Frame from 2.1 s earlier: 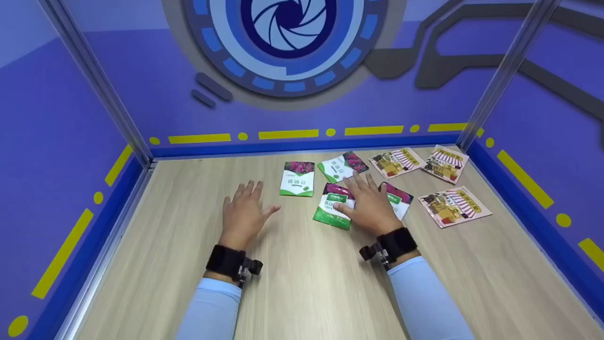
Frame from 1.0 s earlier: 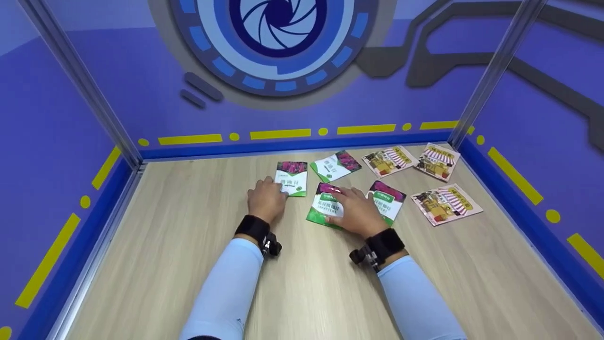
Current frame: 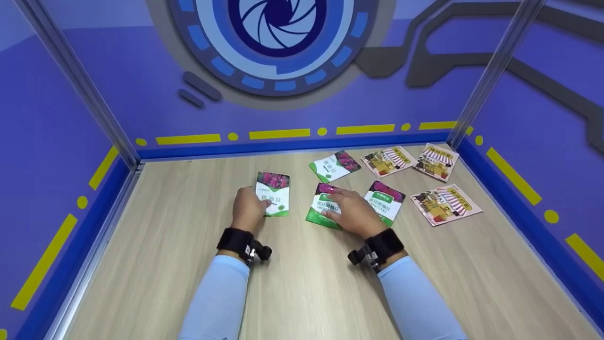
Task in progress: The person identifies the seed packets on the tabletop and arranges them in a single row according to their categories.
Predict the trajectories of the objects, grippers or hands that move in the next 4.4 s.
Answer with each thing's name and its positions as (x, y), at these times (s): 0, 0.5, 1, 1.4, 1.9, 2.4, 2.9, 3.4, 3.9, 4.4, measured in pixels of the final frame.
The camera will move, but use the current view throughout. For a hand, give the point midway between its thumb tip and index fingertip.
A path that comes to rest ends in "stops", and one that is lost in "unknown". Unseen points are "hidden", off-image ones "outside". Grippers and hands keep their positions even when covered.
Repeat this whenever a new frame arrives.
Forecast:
white and green lupine seed packet: (273, 194) (273, 190) (283, 181) (292, 175) (299, 174) (302, 173) stops
left hand: (268, 202) (266, 198) (275, 191) (282, 186) (288, 185) stops
right hand: (328, 208) (326, 203) (320, 187) (316, 182) (322, 182) (325, 182) stops

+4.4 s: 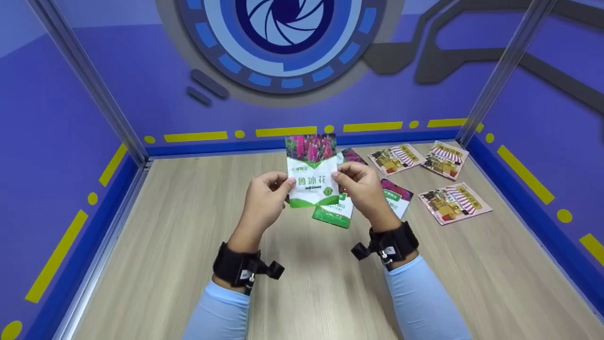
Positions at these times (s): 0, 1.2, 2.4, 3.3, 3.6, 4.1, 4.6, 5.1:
white and green lupine seed packet: (312, 171) (290, 174) (260, 201) (233, 198) stops
left hand: (298, 185) (279, 186) (253, 204) (242, 208) (238, 209) stops
right hand: (336, 180) (331, 187) (339, 212) (341, 218) (342, 218) (342, 219) (342, 219) (334, 198)

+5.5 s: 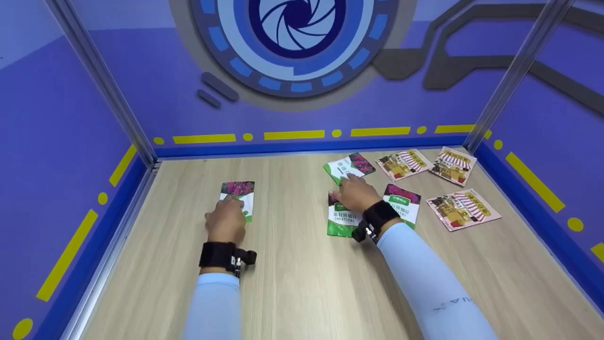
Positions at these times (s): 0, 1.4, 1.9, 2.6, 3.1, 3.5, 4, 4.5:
white and green lupine seed packet: (349, 169) (284, 194) (276, 198) (269, 199) stops
left hand: (243, 216) (242, 215) (243, 214) (244, 211) (240, 212) (238, 214) (255, 207) (271, 206)
right hand: (339, 191) (292, 218) (282, 219) (275, 221) (273, 222) (271, 223) (283, 211) (333, 208)

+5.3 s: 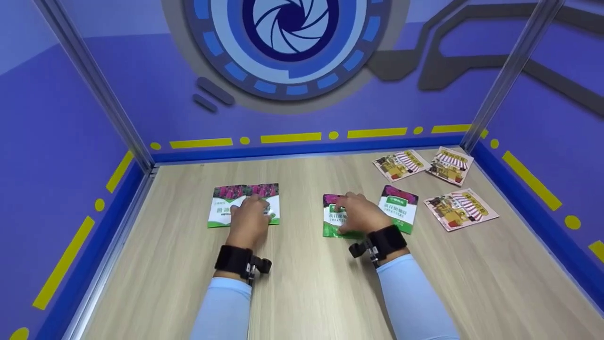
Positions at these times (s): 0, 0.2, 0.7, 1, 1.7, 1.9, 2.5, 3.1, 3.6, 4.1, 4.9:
magenta and green flower seed packet: (342, 215) (330, 211) (317, 206) (310, 204) (300, 203) stops
magenta and green flower seed packet: (397, 209) (397, 209) (397, 209) (397, 209) (397, 209) (397, 209) (397, 209) (397, 209) (397, 209) (395, 208) (364, 203)
left hand: (274, 213) (274, 215) (274, 218) (274, 218) (275, 219) (275, 219) (274, 218) (285, 213) (298, 219) stops
right hand: (339, 226) (333, 223) (319, 219) (314, 218) (307, 220) (304, 221) (304, 221) (305, 222) (337, 205) (380, 203) (356, 214)

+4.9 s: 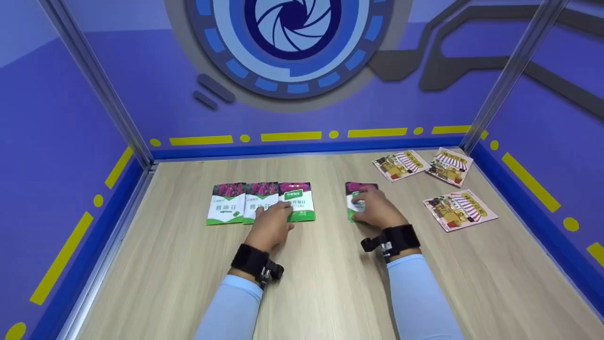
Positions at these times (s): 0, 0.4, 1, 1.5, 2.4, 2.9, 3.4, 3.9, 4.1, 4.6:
magenta and green flower seed packet: (363, 202) (343, 201) (333, 200) stops
pink seed packet with market stall picture: (401, 164) (401, 164) (401, 164) (401, 164) (401, 164) (401, 164) (401, 164) (401, 164) (401, 164) (392, 176)
right hand: (356, 214) (339, 212) (330, 211) (331, 212) (329, 213) (332, 208) (332, 210) (363, 195) (378, 193) (385, 201)

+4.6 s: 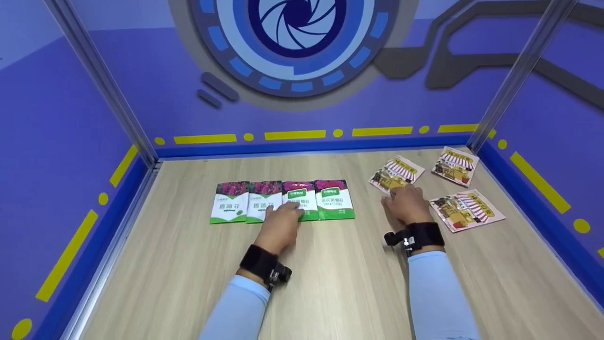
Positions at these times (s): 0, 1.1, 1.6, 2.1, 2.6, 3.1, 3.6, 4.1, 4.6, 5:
pink seed packet with market stall picture: (396, 176) (370, 193) stops
pink seed packet with market stall picture: (466, 211) (466, 211) (466, 211) (466, 211) (466, 211) (466, 211) (466, 211) (467, 210) (429, 200) (416, 195)
right hand: (389, 201) (370, 203) (367, 204) (367, 205) (367, 204) (366, 204) (379, 197) (422, 202) (403, 206) (399, 207)

